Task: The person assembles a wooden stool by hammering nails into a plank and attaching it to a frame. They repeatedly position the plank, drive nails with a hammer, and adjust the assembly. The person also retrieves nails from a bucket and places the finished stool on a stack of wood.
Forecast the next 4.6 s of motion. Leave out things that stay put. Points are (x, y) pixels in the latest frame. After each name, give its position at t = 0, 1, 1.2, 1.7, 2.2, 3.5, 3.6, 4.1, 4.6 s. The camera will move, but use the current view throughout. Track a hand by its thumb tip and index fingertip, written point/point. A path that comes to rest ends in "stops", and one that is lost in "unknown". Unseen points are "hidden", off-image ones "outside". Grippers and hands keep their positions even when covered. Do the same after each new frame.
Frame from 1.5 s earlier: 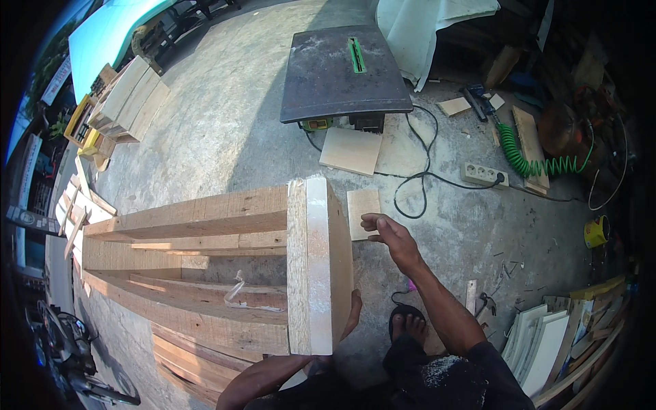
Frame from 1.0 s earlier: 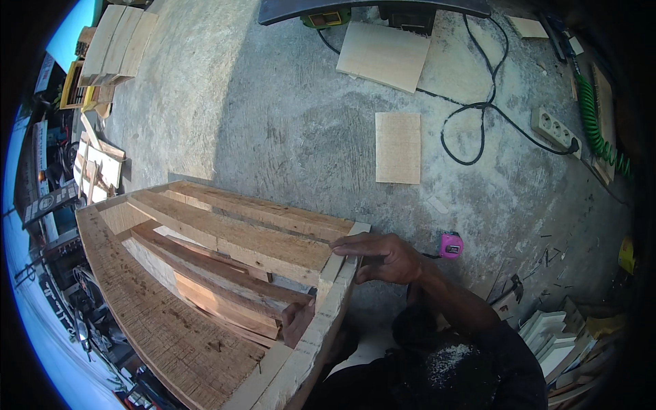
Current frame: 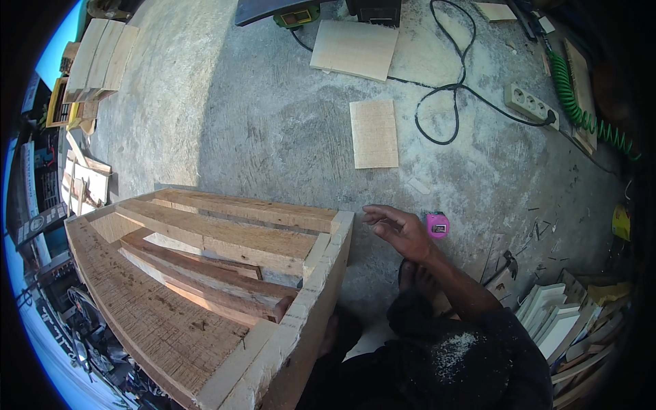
slatted wooden stool frame: (215, 282) (215, 279) (204, 294) (215, 293) (215, 287) (210, 287) (209, 284) (206, 290) (202, 299)
single long nail: hidden hidden hidden (382, 227) (343, 247) (342, 249) (343, 246) (349, 248) (359, 250)
left hand: (325, 311)/(316, 299) (310, 299)/(313, 295) (319, 299)/(327, 299) (318, 310)/(330, 313) (313, 306)/(325, 314) (331, 317)/(319, 300) (331, 317)/(320, 299) (329, 309)/(312, 292) (317, 320)/(290, 299)
right hand: (372, 230)/(365, 213) (543, 236)/(544, 241) (548, 234)/(552, 236) (379, 240)/(378, 219) (355, 250)/(354, 249) (347, 252)/(344, 248) (347, 253)/(345, 247) (362, 246)/(363, 232) (275, 279)/(269, 224)

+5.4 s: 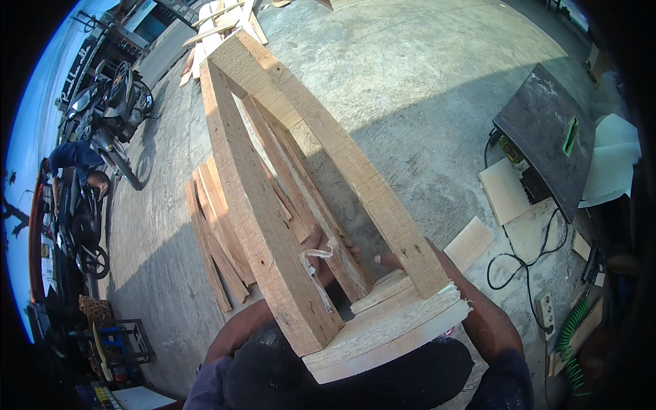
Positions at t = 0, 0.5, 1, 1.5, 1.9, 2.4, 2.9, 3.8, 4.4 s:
slatted wooden stool frame: (313, 220) (311, 223) (336, 238) (317, 239) (306, 207) (314, 208) (324, 208) stops
left hand: (313, 225)/(342, 227) (314, 222)/(330, 238) (314, 222)/(339, 235) (313, 227)/(333, 239) (306, 217)/(323, 231) (314, 220)/(327, 234) (311, 222)/(342, 240) (388, 285)/(375, 272) (399, 285)/(374, 282)
right hand: (377, 258)/(391, 217) (373, 268)/(390, 222) (395, 284)/(408, 236) (424, 250)/(428, 241) (431, 316)/(433, 309) (436, 295)/(436, 288) (419, 261)/(402, 266) (413, 268)/(402, 261) (420, 281)/(417, 268)

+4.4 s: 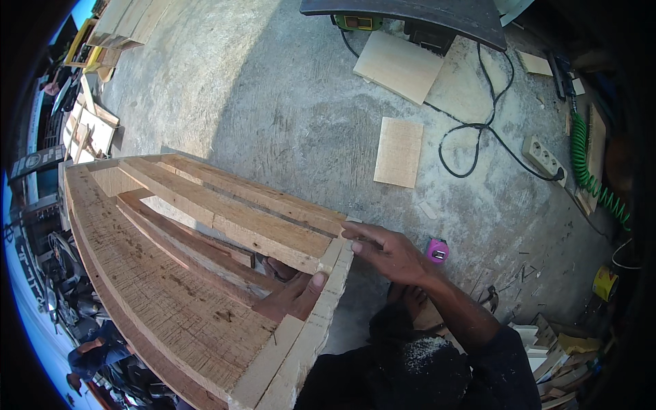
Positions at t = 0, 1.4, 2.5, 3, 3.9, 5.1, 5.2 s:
slatted wooden stool frame: (210, 261) (199, 264) (215, 256) (218, 251) (222, 248) (195, 260) (203, 253)
claw hammer with wooden handle: (480, 304) (467, 352) (404, 366) (408, 341) (391, 331) (360, 346) (368, 341)
left hand: (327, 279)/(317, 274) (242, 338)/(238, 309) (328, 253)/(321, 232) (327, 256)/(320, 238) (327, 256)/(321, 238) (258, 272)/(297, 229) (258, 272)/(297, 230)
right hand: (361, 243)/(355, 225) (450, 380)/(456, 372) (371, 383)/(364, 377) (392, 347)/(374, 354) (373, 345)/(355, 343) (408, 355)/(384, 358) (392, 352)/(369, 359)

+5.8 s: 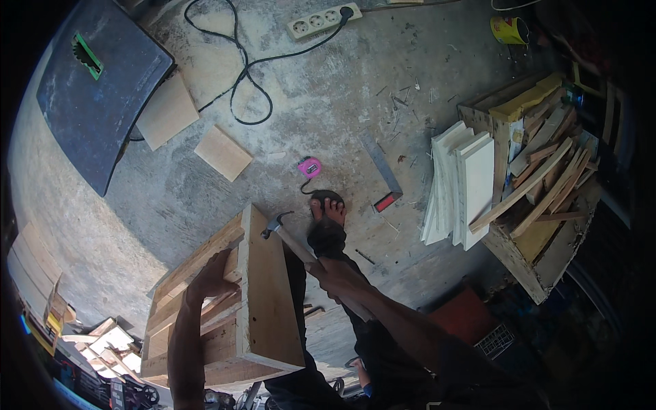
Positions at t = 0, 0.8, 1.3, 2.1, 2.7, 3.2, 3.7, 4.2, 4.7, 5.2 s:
slatted wooden stool frame: (220, 307) (215, 295) (165, 313) (148, 228) stops
claw hammer with wooden handle: (300, 251) (352, 150) stops
left hand: (236, 286)/(231, 246) (234, 243)/(233, 249) unknown
right hand: (307, 265)/(316, 273) (377, 255)/(376, 250) (360, 285)/(357, 276) (416, 301)/(411, 284) (517, 130)/(511, 126) (515, 50)/(513, 48) (504, 59)/(501, 50) (525, 80)/(525, 79) (501, 80)/(501, 80) (508, 56)/(509, 53)

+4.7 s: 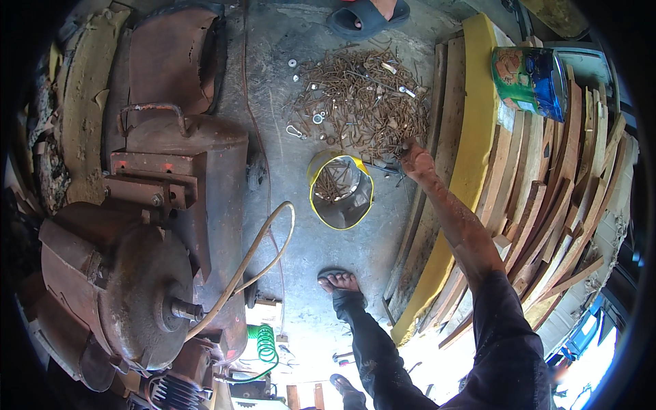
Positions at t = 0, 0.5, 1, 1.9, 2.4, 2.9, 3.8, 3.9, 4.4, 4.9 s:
left hand: outside/(315, 409) (312, 406)/(317, 401) (298, 403)/(304, 398) (301, 395)/(306, 389) (306, 401)/(309, 394) (307, 405)/(314, 400) (317, 397)/(322, 392) (320, 400)/(326, 395) (327, 395)/(332, 390) (329, 394)/(332, 386)
right hand: (399, 156)/(401, 146) (367, 159)/(364, 139) (396, 137)/(398, 136) (422, 104)/(428, 108) (394, 133)/(401, 137) (421, 147)/(414, 150) (389, 125)/(382, 123) (355, 114)/(353, 112) (368, 129)/(365, 122) (348, 121)/(343, 104)

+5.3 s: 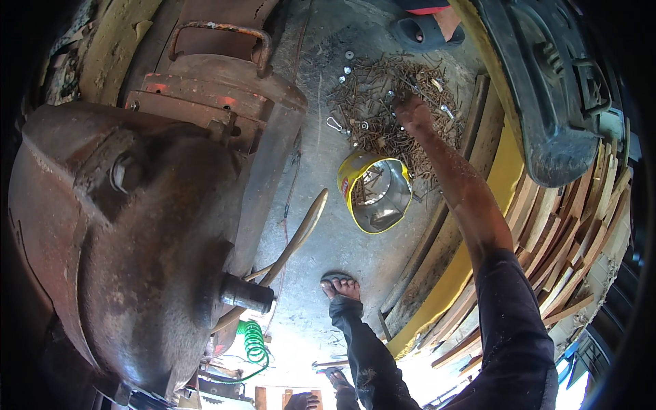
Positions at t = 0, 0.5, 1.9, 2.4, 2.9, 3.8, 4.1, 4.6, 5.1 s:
small handful of screws and nails: hidden hidden hidden (411, 199) (410, 219) outside outside outside hidden
left hand: (316, 409)/(308, 394) (308, 403)/(308, 397) (311, 406)/(315, 400) (313, 409)/(315, 403) outside/(318, 405) outside outside outside (350, 408)/(353, 405)
right hand: (388, 103)/(388, 102) (354, 186)/(356, 186) (414, 189)/(422, 187) (415, 198)/(410, 193) (404, 216)/(404, 217) outside outside outside (343, 287)/(349, 276)

